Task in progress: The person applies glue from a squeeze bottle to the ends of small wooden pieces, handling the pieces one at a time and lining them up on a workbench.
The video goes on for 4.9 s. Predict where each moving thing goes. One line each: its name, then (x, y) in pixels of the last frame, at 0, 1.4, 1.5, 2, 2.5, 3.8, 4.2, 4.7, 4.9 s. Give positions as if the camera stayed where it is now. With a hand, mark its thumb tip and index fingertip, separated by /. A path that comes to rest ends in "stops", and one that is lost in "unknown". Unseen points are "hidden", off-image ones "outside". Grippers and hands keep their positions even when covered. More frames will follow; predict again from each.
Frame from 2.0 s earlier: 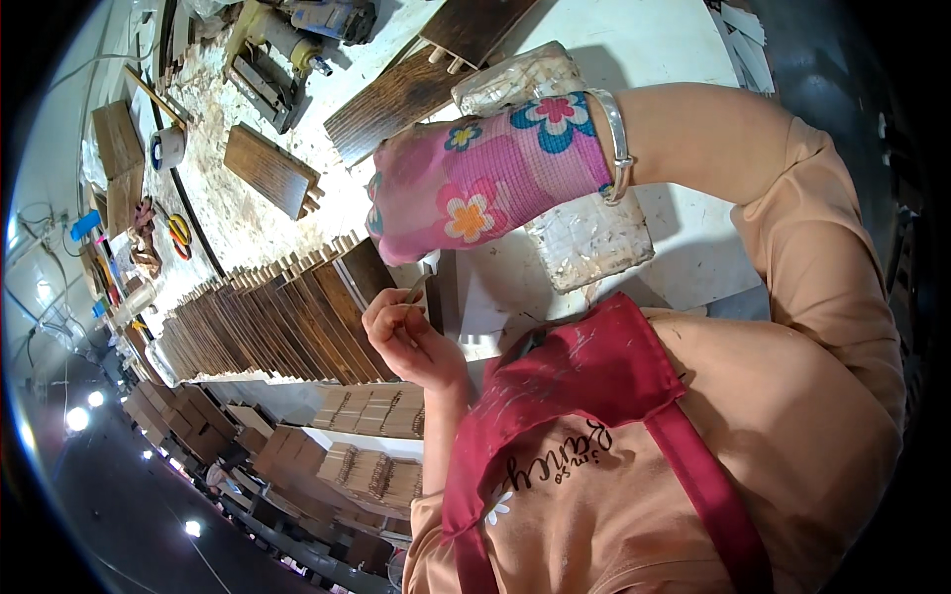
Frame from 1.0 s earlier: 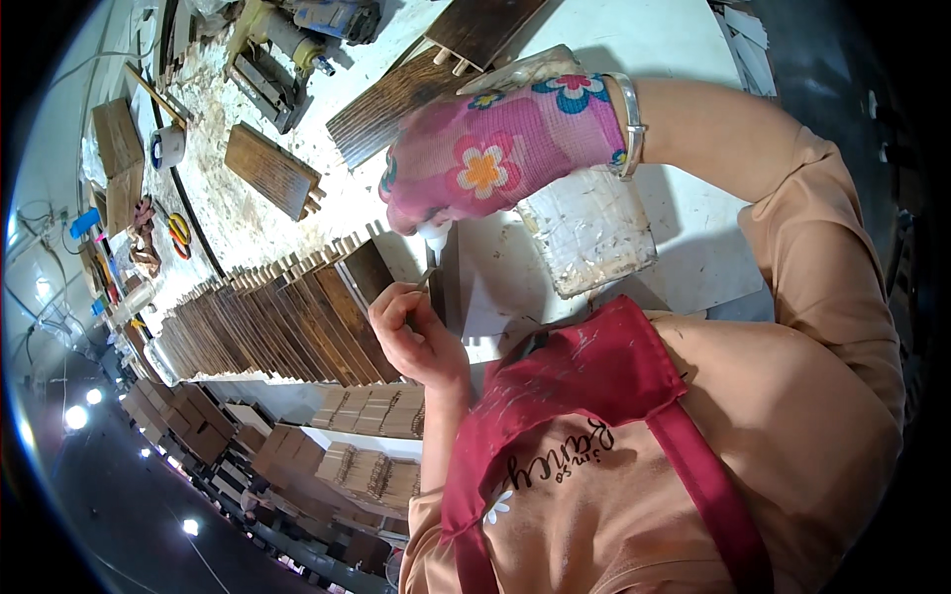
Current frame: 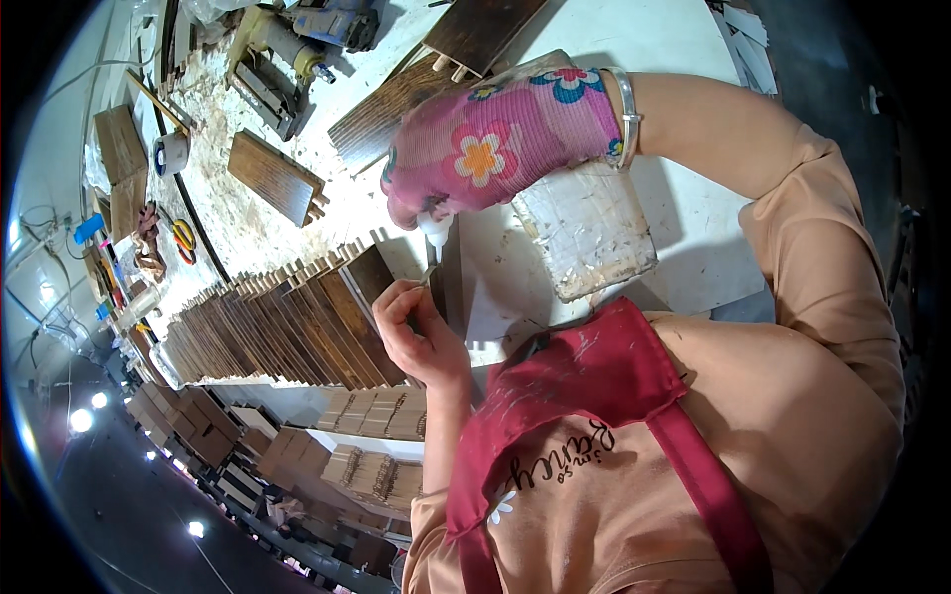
white plastic glue squeeze bottle: (435, 226) (435, 214) (431, 216) (439, 194) (432, 208) (442, 178) (441, 174) stops
dark wooden piece with dowels: (449, 282) (450, 271) (449, 272) (450, 266) (448, 267) (449, 263) stops
left hand: (416, 297)/(417, 295) (415, 279)/(413, 276) (416, 276)/(414, 275) (422, 258)/(418, 263) (421, 260)/(417, 262) (420, 249)/(419, 247) (424, 244)/(421, 244) stops
right hand: (430, 213)/(424, 208) (433, 196)/(428, 197) (431, 195)/(429, 193) (439, 188)/(407, 185) (419, 195)/(424, 195) (449, 173)/(421, 169) stops

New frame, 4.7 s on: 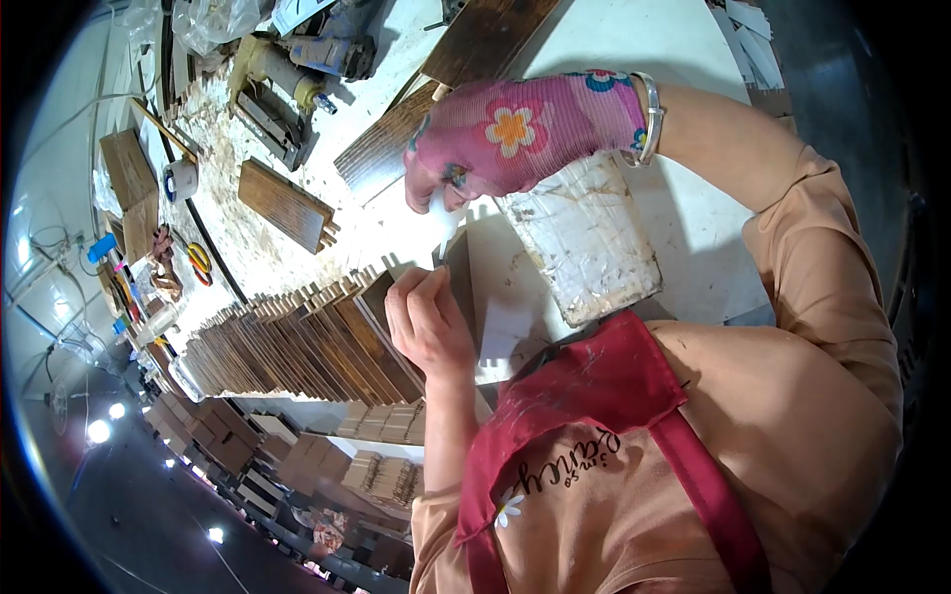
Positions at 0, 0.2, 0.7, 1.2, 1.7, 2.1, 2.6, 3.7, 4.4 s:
white plastic glue squeeze bottle: (444, 205) (445, 205) (440, 214) (422, 166) (425, 161) (419, 150) (414, 137) (415, 132) (417, 129)
left hand: (438, 273)/(437, 271) (439, 273)/(436, 275) (440, 272)/(438, 272) (442, 298)/(427, 283) (453, 292)/(441, 271) (446, 303)/(441, 292) (448, 304)/(442, 283) stops
right hand: (451, 207)/(422, 201) (450, 210)/(421, 204) (439, 217)/(414, 210) (431, 172)/(401, 162) (433, 167)/(407, 154) (436, 156)/(398, 140) (430, 158)/(390, 121) (429, 155)/(391, 115) (430, 148)/(394, 117)

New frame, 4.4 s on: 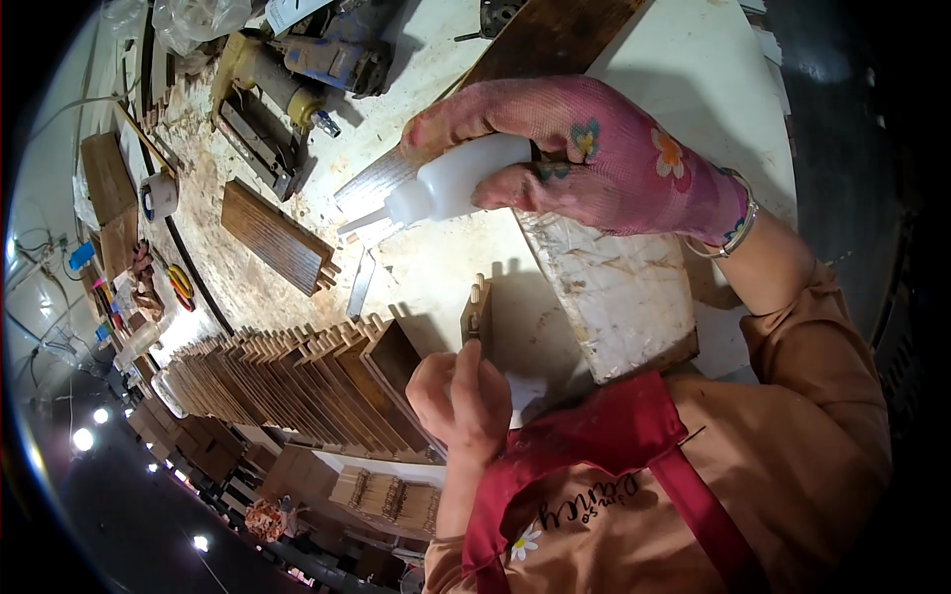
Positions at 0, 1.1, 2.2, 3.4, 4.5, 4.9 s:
left hand: (469, 361)/(465, 341) (472, 358)/(465, 338) (481, 375)/(465, 367) (476, 352)/(453, 336) (485, 352)/(459, 327) (482, 350)/(461, 321)
right hand: (478, 207)/(428, 156) (475, 207)/(421, 142) (493, 191)/(430, 119) (480, 198)/(429, 130) (477, 205)/(422, 140) (486, 214)/(418, 132)

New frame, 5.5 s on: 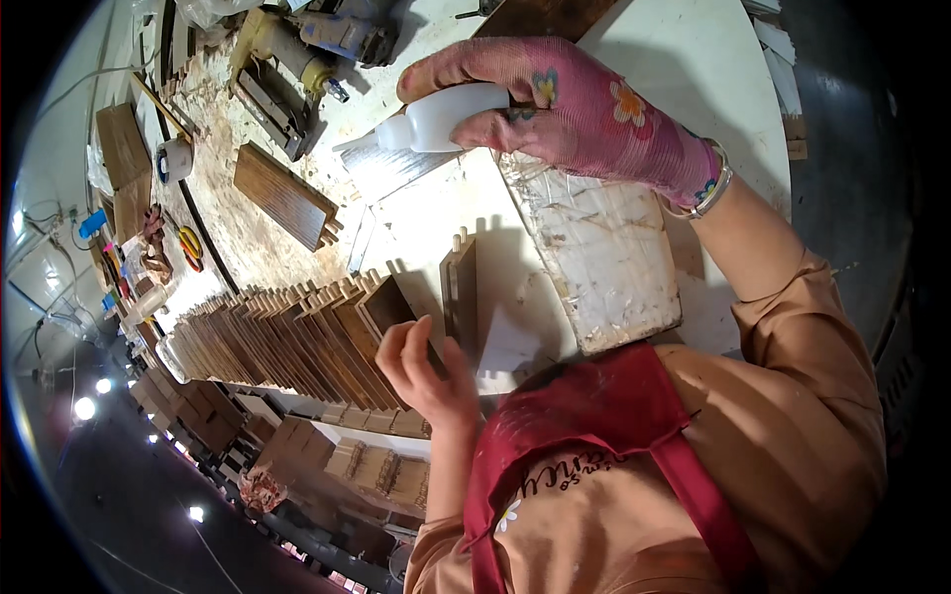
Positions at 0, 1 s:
left hand: (437, 339)/(421, 316) (471, 298)/(449, 267)

